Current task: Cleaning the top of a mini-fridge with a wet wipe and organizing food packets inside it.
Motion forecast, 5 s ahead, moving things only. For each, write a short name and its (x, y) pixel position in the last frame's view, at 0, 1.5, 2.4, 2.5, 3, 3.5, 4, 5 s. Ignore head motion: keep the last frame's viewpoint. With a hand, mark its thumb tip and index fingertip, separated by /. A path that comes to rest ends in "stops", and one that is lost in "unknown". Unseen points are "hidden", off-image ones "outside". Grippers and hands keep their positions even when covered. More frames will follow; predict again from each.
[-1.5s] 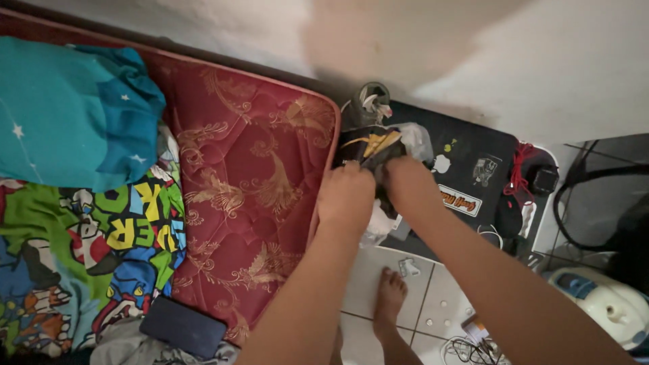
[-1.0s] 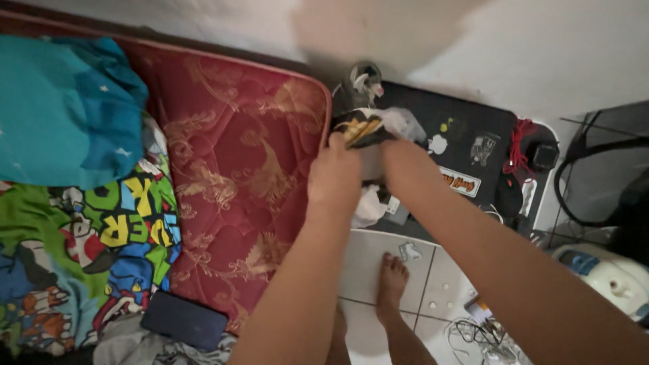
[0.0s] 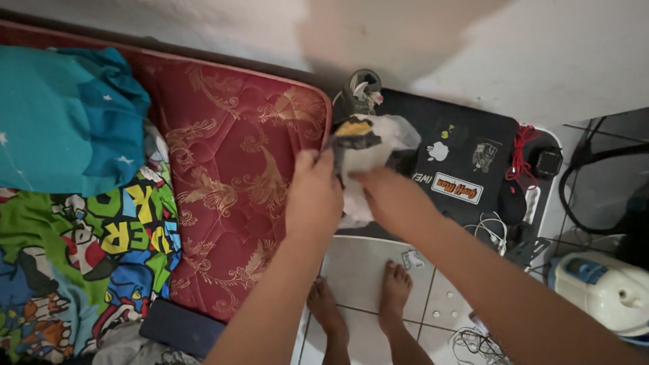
white wet wipe: (363, 167) (387, 195) outside outside outside outside outside outside
black and yellow wet wipe pack: (355, 140) (344, 158) hidden hidden hidden hidden hidden hidden
left hand: (333, 182)/(334, 157) (351, 220)/(354, 195) unknown
right hand: (366, 191)/(354, 176) (425, 193)/(425, 177) outside outside outside outside outside outside

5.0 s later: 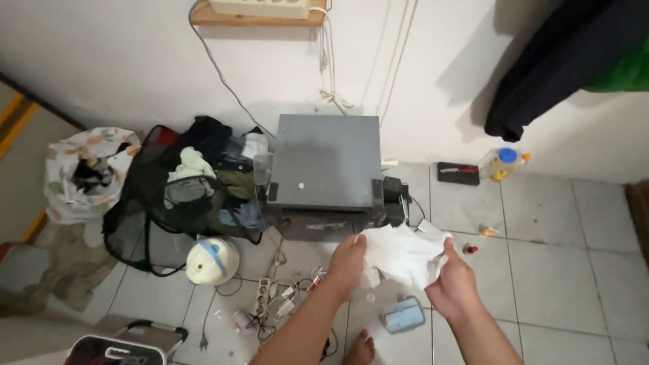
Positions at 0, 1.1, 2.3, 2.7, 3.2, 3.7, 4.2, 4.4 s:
white wet wipe: (404, 255) (369, 181) (348, 110) (320, 146) (301, 115) (298, 109) (290, 142) (278, 115)
left hand: (363, 238)/(372, 242) (370, 148)/(371, 162) (303, 154)/(302, 145) (301, 155)/(298, 144) (308, 162)/(304, 160) (308, 164)/(305, 166) stops
right hand: (447, 239)/(422, 233) (378, 164)/(371, 161) (337, 120)/(344, 110) (327, 159)/(315, 145) (307, 123)/(301, 119) (301, 112)/(302, 111) (300, 148)/(292, 145) (286, 121)/(279, 116)

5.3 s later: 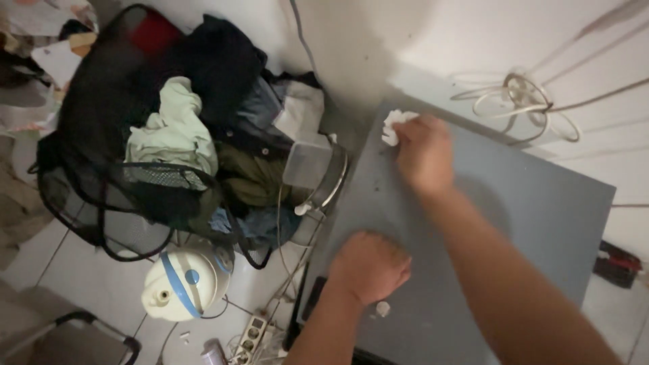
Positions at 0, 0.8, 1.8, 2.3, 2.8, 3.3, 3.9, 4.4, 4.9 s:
white wet wipe: (396, 125) (413, 195) (465, 244) (473, 281) (418, 288) (416, 126) (415, 114) (406, 302) (411, 197)
left hand: (405, 275)/(394, 268) (408, 270)/(395, 266) (413, 255)/(398, 260) (380, 340)/(384, 307) (380, 328)/(371, 320) (348, 331)/(353, 313) (352, 306)/(358, 289) (342, 296)/(348, 278) (336, 296)/(344, 280)
right hand: (398, 135)/(392, 129) (424, 218)/(413, 194) (465, 280)/(468, 241) (467, 310)/(468, 287) (416, 318)/(423, 293) (420, 158)/(408, 140) (415, 140)/(414, 129) (420, 327)/(404, 312) (412, 217)/(411, 214)

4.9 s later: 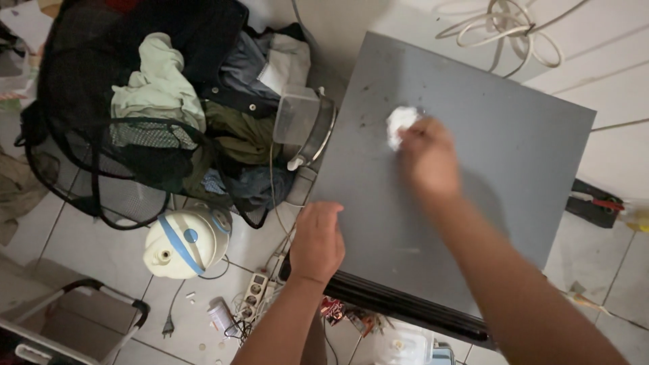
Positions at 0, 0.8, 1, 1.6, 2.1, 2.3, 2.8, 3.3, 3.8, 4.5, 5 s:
white wet wipe: (402, 125) (396, 45) (278, 147) (447, 122) (597, 107) (457, 114) (606, 169) (590, 113) (485, 236) (413, 224) (371, 80)
left hand: (332, 224)/(338, 208) (339, 226)/(342, 208) (341, 230)/(345, 209) (348, 222)/(350, 207) (351, 221)/(352, 207) (348, 225)/(351, 210) (344, 224)/(348, 209) (343, 227)/(346, 211) (343, 222)/(347, 207) (347, 221)/(348, 206) (351, 215)/(353, 209)
right hand: (403, 144)/(402, 142) (389, 78)/(379, 59) (303, 155)/(293, 147) (439, 150)/(447, 134) (561, 129)/(576, 119) (458, 145)/(457, 119) (604, 196)/(604, 171) (565, 153)/(574, 126) (502, 268)/(486, 239) (417, 235)/(414, 232) (371, 93)/(369, 91)

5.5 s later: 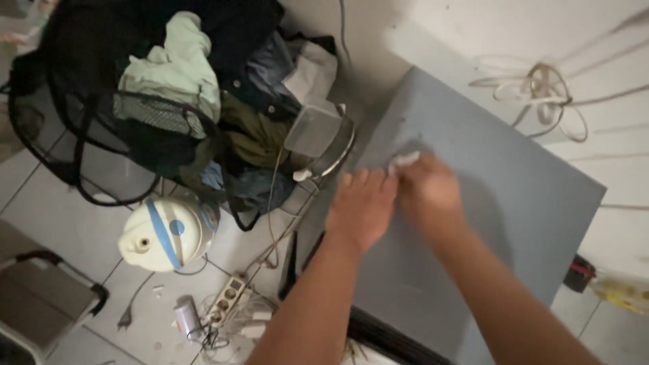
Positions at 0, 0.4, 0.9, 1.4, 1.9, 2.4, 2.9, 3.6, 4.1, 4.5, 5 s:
white wet wipe: (404, 161) (397, 111) (393, 134) (450, 164) (441, 79) (468, 127) (544, 142) (529, 147) (487, 241) (420, 89) (397, 236)
left hand: (384, 195)/(388, 181) (392, 197)/(394, 188) (390, 196)/(393, 187) (393, 189)/(396, 179) (393, 190)/(398, 173) (393, 192)/(392, 181) (398, 186)/(392, 171) (393, 187)/(388, 175) (392, 184)/(383, 178) (385, 183)/(384, 174) (360, 208)/(372, 192)
right hand: (403, 176)/(397, 167) (402, 120)/(406, 114) (398, 142)/(393, 136) (451, 169)/(451, 160) (444, 82)/(445, 75) (470, 140)/(466, 128) (545, 147)/(547, 144) (549, 154)/(526, 151) (486, 252)/(486, 259) (419, 100)/(416, 90) (399, 251)/(389, 243)

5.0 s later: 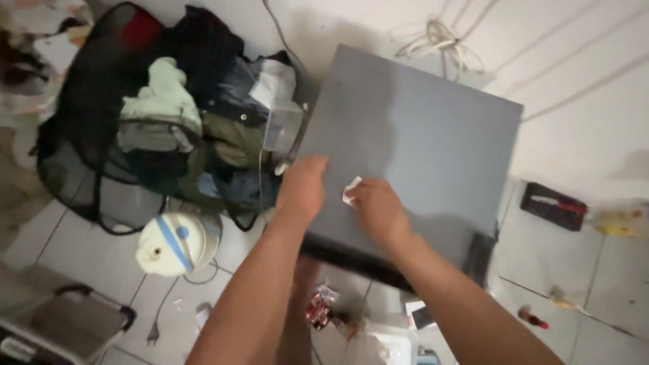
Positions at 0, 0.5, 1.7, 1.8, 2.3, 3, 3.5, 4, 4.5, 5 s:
white wet wipe: (352, 191) (352, 321) outside outside outside hidden hidden hidden hidden hidden
left hand: (317, 173)/(325, 159) (294, 344)/(302, 331) outside outside outside outside outside outside outside outside
right hand: (355, 202)/(347, 198) (363, 318)/(351, 300) outside outside outside outside outside outside outside outside

